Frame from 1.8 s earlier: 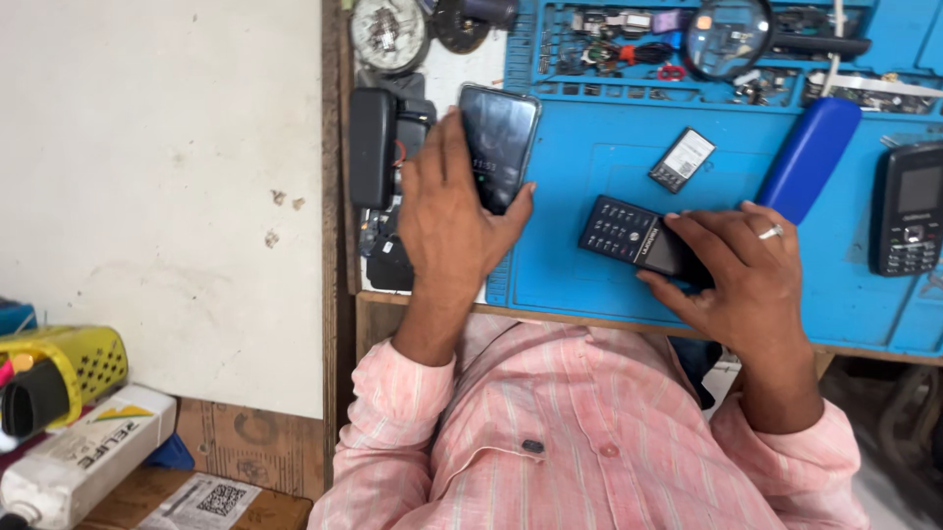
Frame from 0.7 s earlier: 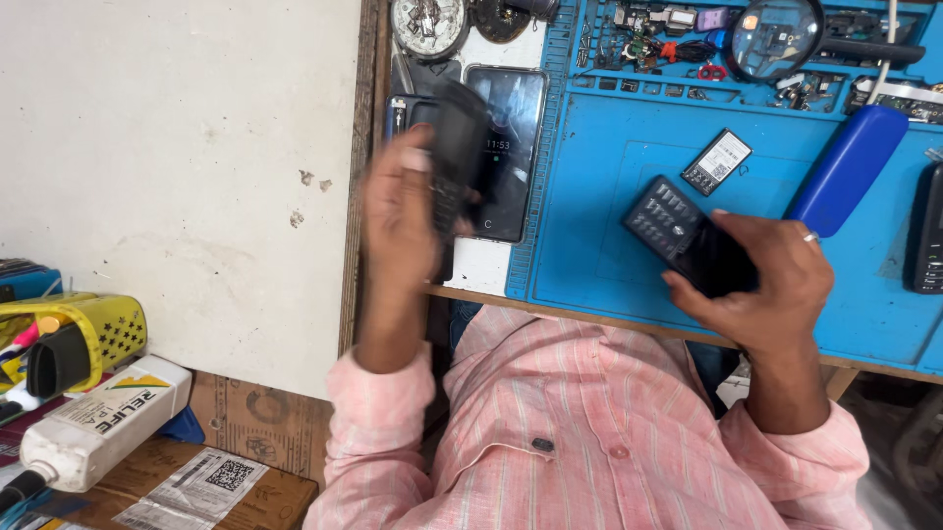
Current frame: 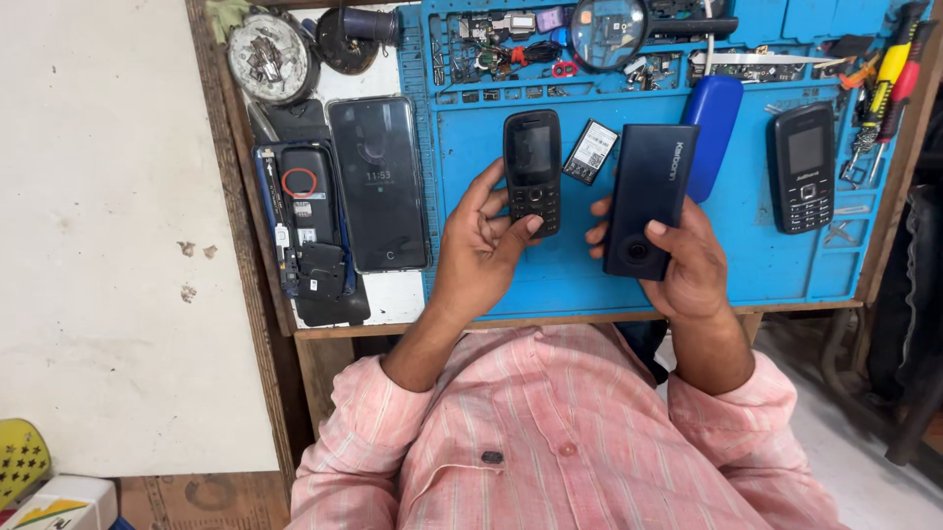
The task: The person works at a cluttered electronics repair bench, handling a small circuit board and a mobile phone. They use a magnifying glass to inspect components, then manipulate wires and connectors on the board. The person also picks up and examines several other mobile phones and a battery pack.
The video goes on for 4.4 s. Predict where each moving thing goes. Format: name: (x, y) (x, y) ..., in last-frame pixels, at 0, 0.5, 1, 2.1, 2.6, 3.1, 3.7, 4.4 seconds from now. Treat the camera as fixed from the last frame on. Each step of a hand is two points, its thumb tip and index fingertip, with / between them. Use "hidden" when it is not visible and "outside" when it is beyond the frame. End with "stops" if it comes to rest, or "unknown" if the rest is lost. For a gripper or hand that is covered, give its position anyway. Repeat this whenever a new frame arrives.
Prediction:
small black rounded keypad phone: (532, 174) (549, 176) (547, 203) (570, 228) (530, 222) (592, 242) (591, 224) (563, 218)
dark blue rectangular Karbonn keypad phone: (650, 202) (658, 197) (651, 204) (723, 220) (607, 293) (620, 290) stops
left hand: (535, 221)/(509, 152) (552, 231)/(516, 150) (553, 232)/(518, 172) (563, 257)/(535, 188) (554, 269)/(470, 142) (616, 269)/(551, 146) (617, 252)/(538, 134) (585, 263)/(545, 139)
right hand: (655, 223)/(622, 181) (702, 207)/(639, 182) (638, 258)/(657, 160) (671, 237)/(755, 177) (587, 304)/(622, 243) (623, 302)/(624, 255) (623, 280)/(623, 226) (623, 277)/(639, 213)

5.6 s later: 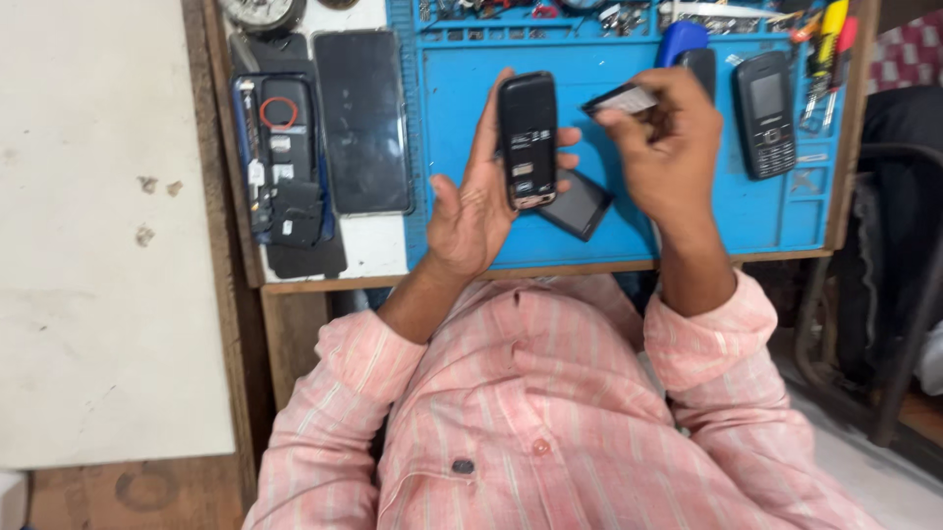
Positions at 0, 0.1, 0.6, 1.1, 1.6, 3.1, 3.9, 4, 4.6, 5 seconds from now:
small black rounded keypad phone: (528, 140) (530, 138) (538, 143) (560, 155) (533, 166) (567, 168) (570, 170) (573, 171) (564, 169) (557, 165)
phone battery with white label: (622, 102) (698, 80) (674, 122) (576, 177) (535, 184) hidden hidden hidden hidden hidden
left hand: (420, 182)/(502, 77) (421, 177)/(505, 72) (431, 177)/(516, 74) (449, 176)/(554, 103) (436, 162)/(528, 95) (566, 189)/(538, 120) (573, 186)/(545, 117) (573, 186)/(545, 118) (572, 183)/(546, 124) (561, 177)/(548, 148)
right hand: (606, 112)/(632, 83) (691, 100)/(695, 65) (706, 125)/(693, 104) (576, 181)/(600, 143) (523, 229)/(538, 154) (592, 178)/(595, 175) (597, 180)/(600, 177) (598, 179)/(601, 177) (593, 176)/(603, 179) (582, 171)/(595, 176)

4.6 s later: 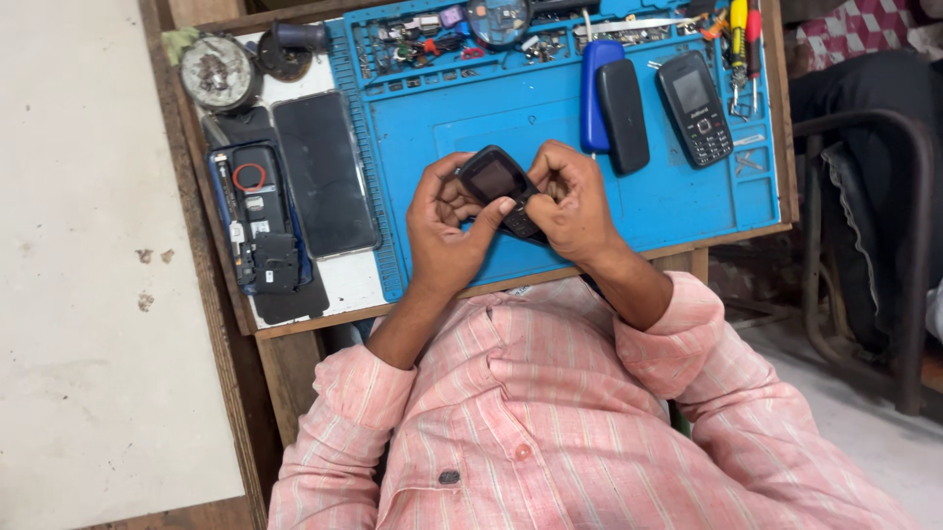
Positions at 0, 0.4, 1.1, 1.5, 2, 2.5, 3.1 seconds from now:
small black rounded keypad phone: (501, 191) (494, 189) (490, 182) (447, 167) (440, 172) (587, 280) (507, 201)
white charging cable: (594, 156) (594, 156) (594, 156) (594, 156) (626, 223) (586, 160) (545, 177)
left hand: (508, 201)/(475, 157) (498, 198)/(483, 177) (493, 188)/(439, 129) (422, 168)/(418, 128) (414, 173)/(422, 137) (572, 271)/(570, 197) (485, 196)/(462, 141)
right hand: (531, 194)/(538, 194) (519, 191)/(530, 193) (517, 191)/(518, 185) (639, 275)/(658, 251) (637, 271)/(655, 259) (570, 193)/(567, 174) (537, 264)/(548, 251)

